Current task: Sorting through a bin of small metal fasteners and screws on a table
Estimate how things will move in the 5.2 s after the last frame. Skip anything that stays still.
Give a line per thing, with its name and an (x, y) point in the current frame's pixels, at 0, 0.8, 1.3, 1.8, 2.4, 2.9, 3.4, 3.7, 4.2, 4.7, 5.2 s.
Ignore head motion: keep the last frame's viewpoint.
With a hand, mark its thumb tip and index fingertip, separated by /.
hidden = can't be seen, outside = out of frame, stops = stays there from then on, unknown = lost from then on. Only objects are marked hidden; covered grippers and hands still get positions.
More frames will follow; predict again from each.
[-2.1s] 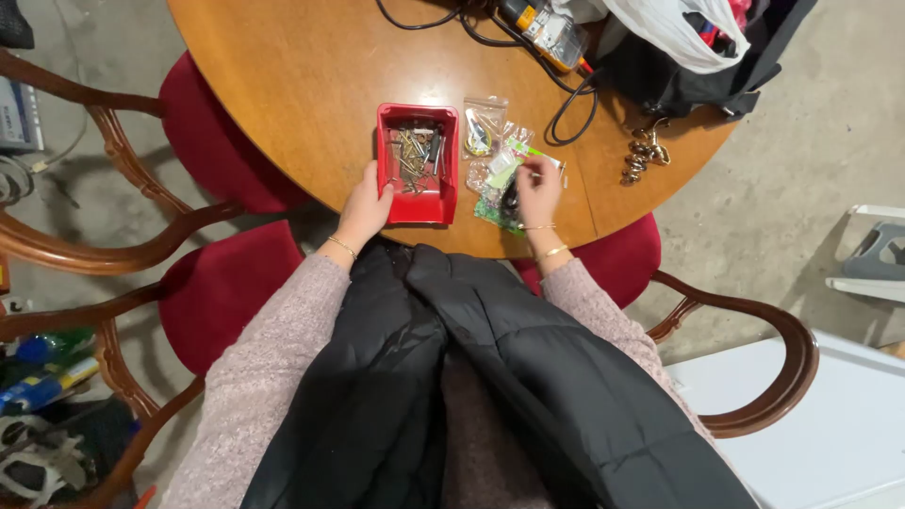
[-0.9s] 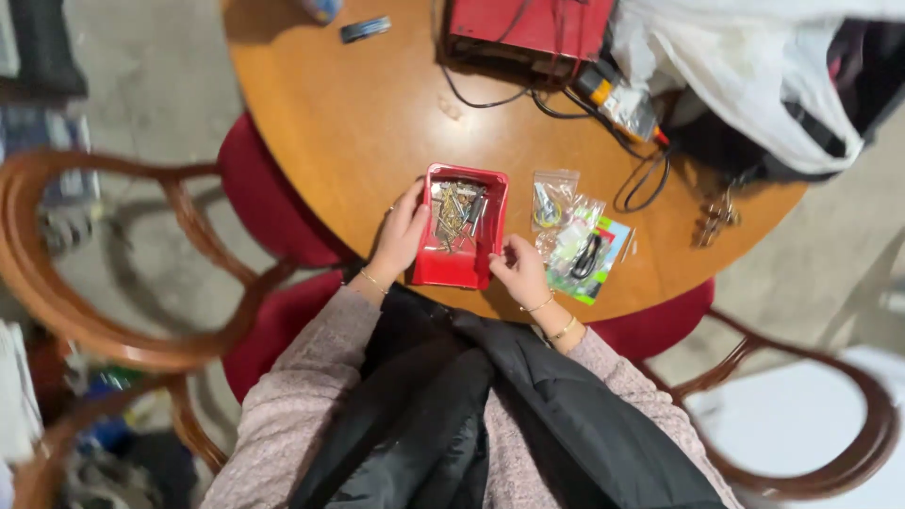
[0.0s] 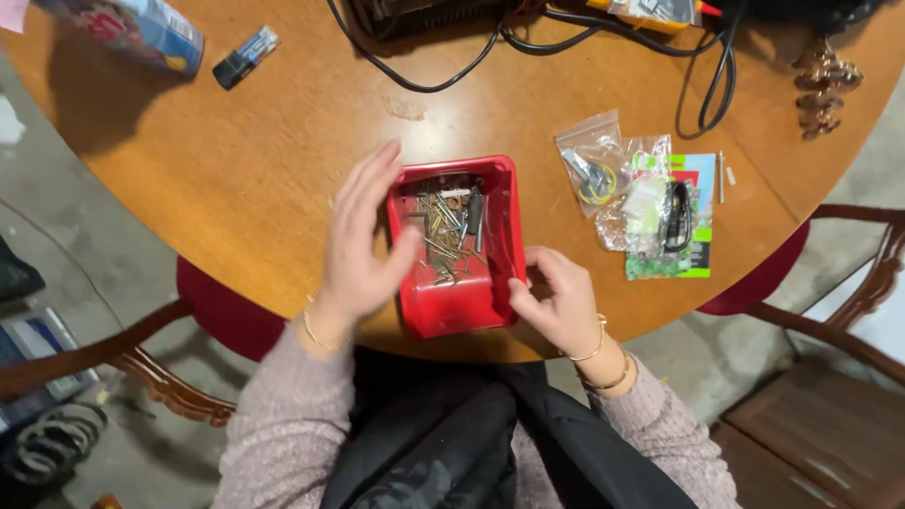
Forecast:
red plastic bin: (457, 246) (468, 275) (471, 284) (474, 292) (483, 289) (485, 289) (477, 293) (473, 292) (472, 298) (479, 298) (483, 295)
left hand: (417, 228)/(403, 161) (429, 326)/(419, 243) (428, 331)/(426, 249) (434, 332)/(429, 248) (435, 329)/(430, 250) (436, 331)/(432, 254) (434, 325)/(432, 254) (433, 327)/(432, 256) (432, 333)/(433, 264) (429, 332)/(435, 258) (432, 331)/(450, 268)
right hand: (511, 279)/(515, 272) (480, 309)/(482, 285) (449, 283)/(447, 271) (444, 296)/(444, 289) (562, 249)/(566, 250) (552, 238)/(551, 235) (551, 264)/(553, 250) (548, 321)/(540, 313) (438, 287)/(437, 282) (445, 341)/(446, 325) (567, 255)/(567, 255)

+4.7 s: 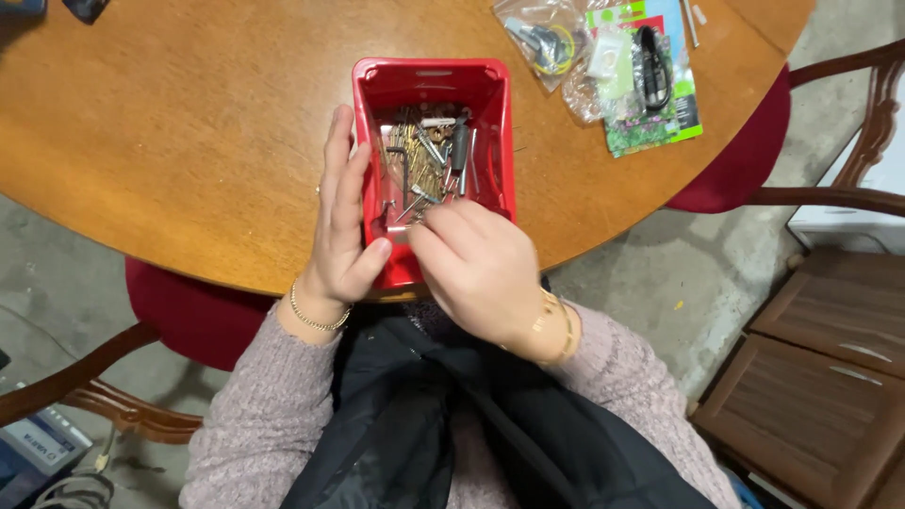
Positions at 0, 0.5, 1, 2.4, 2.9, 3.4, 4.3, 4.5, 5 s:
left hand: (391, 242)/(371, 141) (395, 240)/(393, 150) (390, 241)/(393, 152) (112, 235)/(96, 178) (111, 134)/(73, 46) (207, 93)/outside (366, 126)/(344, 49) (364, 129)/(346, 51) (366, 136)/(351, 45)
right hand: (413, 247)/(412, 234) (539, 139)/(540, 139) (531, 136)/(538, 136) unknown

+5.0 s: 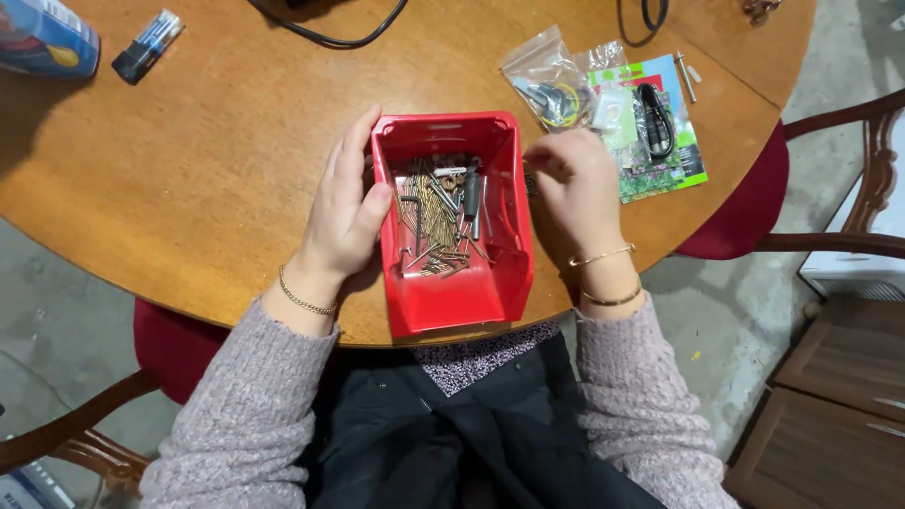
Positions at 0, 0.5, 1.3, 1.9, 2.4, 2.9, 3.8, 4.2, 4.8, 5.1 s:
right hand: (541, 163)/(530, 153) (544, 167)/(527, 155) (440, 256)/(435, 250) (436, 260)/(433, 264) (427, 266)/(423, 273) (433, 277)/(428, 274) (546, 174)/(549, 169) (592, 164)/(568, 134) (462, 297)/(450, 292) (455, 283)/(456, 290)

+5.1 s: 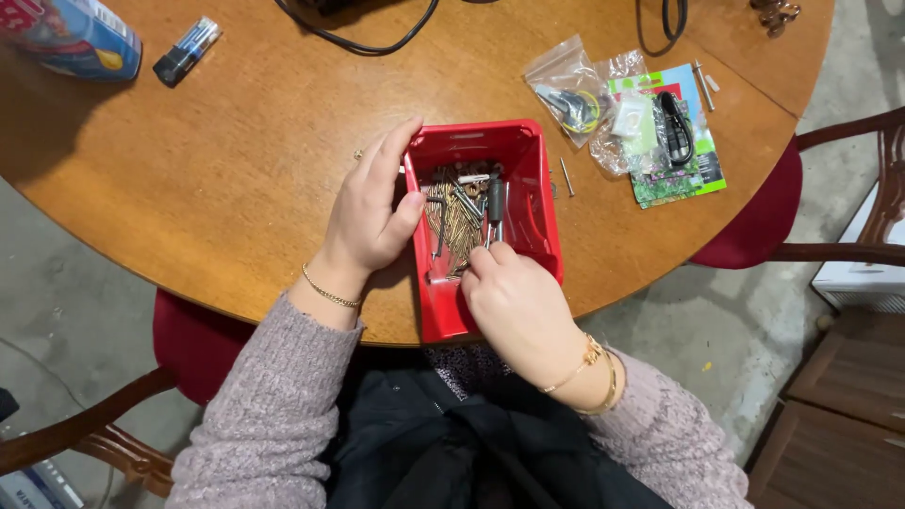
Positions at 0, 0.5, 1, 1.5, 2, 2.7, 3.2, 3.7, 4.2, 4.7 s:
dark gray cylindrical cap: (495, 199) (495, 199) (495, 199) (495, 199) (495, 199) (548, 179) (587, 164) (580, 176) (585, 176) (591, 177)
right hand: (477, 278)/(477, 285) (470, 281)/(472, 279) (597, 166)/(599, 155) (578, 170)/(577, 162) (512, 196)/(507, 178) (492, 205)/(480, 187) (584, 183)/(600, 148) (581, 198)/(587, 153) (527, 202)/(521, 187) (470, 204)/(466, 195)

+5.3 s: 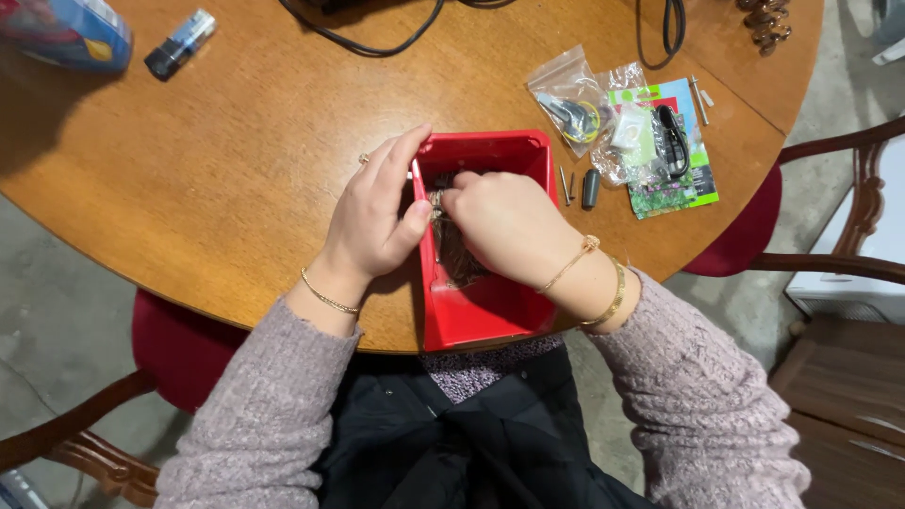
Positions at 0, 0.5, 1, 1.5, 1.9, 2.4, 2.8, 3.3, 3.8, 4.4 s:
silver bolt: hidden hidden (605, 187) (610, 194) (610, 197) (591, 213) stops
white wall plug: hidden hidden (618, 212) (637, 209) (632, 196) (608, 192) (614, 202) stops
right hand: (473, 215)/(470, 215) (604, 168)/(623, 149) (600, 208)/(605, 201) (617, 208)/(649, 199) (611, 200)/(627, 193) (613, 186)/(621, 178) (495, 251)/(477, 242) (453, 248)/(448, 241) (563, 215)/(564, 198) (604, 184)/(608, 180)

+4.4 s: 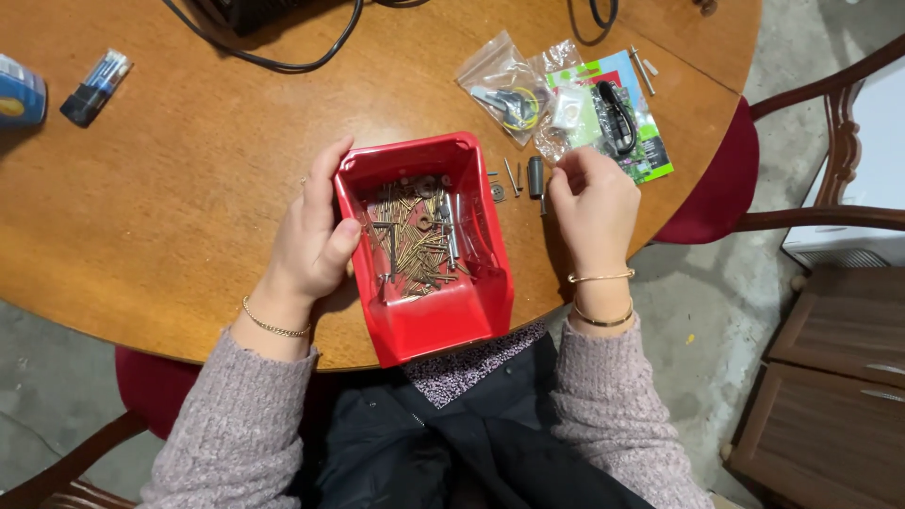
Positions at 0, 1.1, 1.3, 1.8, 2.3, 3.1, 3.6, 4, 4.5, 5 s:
red plastic bin: (424, 247) (429, 255) (430, 255) (432, 251) (429, 247) (421, 243) (404, 236) stops
brass screw: hidden hidden hidden hidden (570, 177) hidden hidden hidden (549, 203) (549, 203)
left hand: (356, 228)/(348, 136) (364, 234)/(352, 143) (365, 232)/(352, 143) (369, 235)/(354, 147) (360, 228)/(350, 140) (354, 224)/(344, 140) (540, 278)/(480, 154) (511, 290)/(451, 167) (473, 246)/(446, 177) (482, 328)/(413, 167)
right hand: (555, 175)/(559, 170) (410, 253)/(401, 252) (408, 260)/(404, 259) (407, 257)/(404, 258) (569, 185)/(573, 181) (558, 178)/(554, 176) (489, 170)/(475, 96) (465, 170)/(470, 106) (433, 188)/(431, 134) (452, 203)/(436, 138)

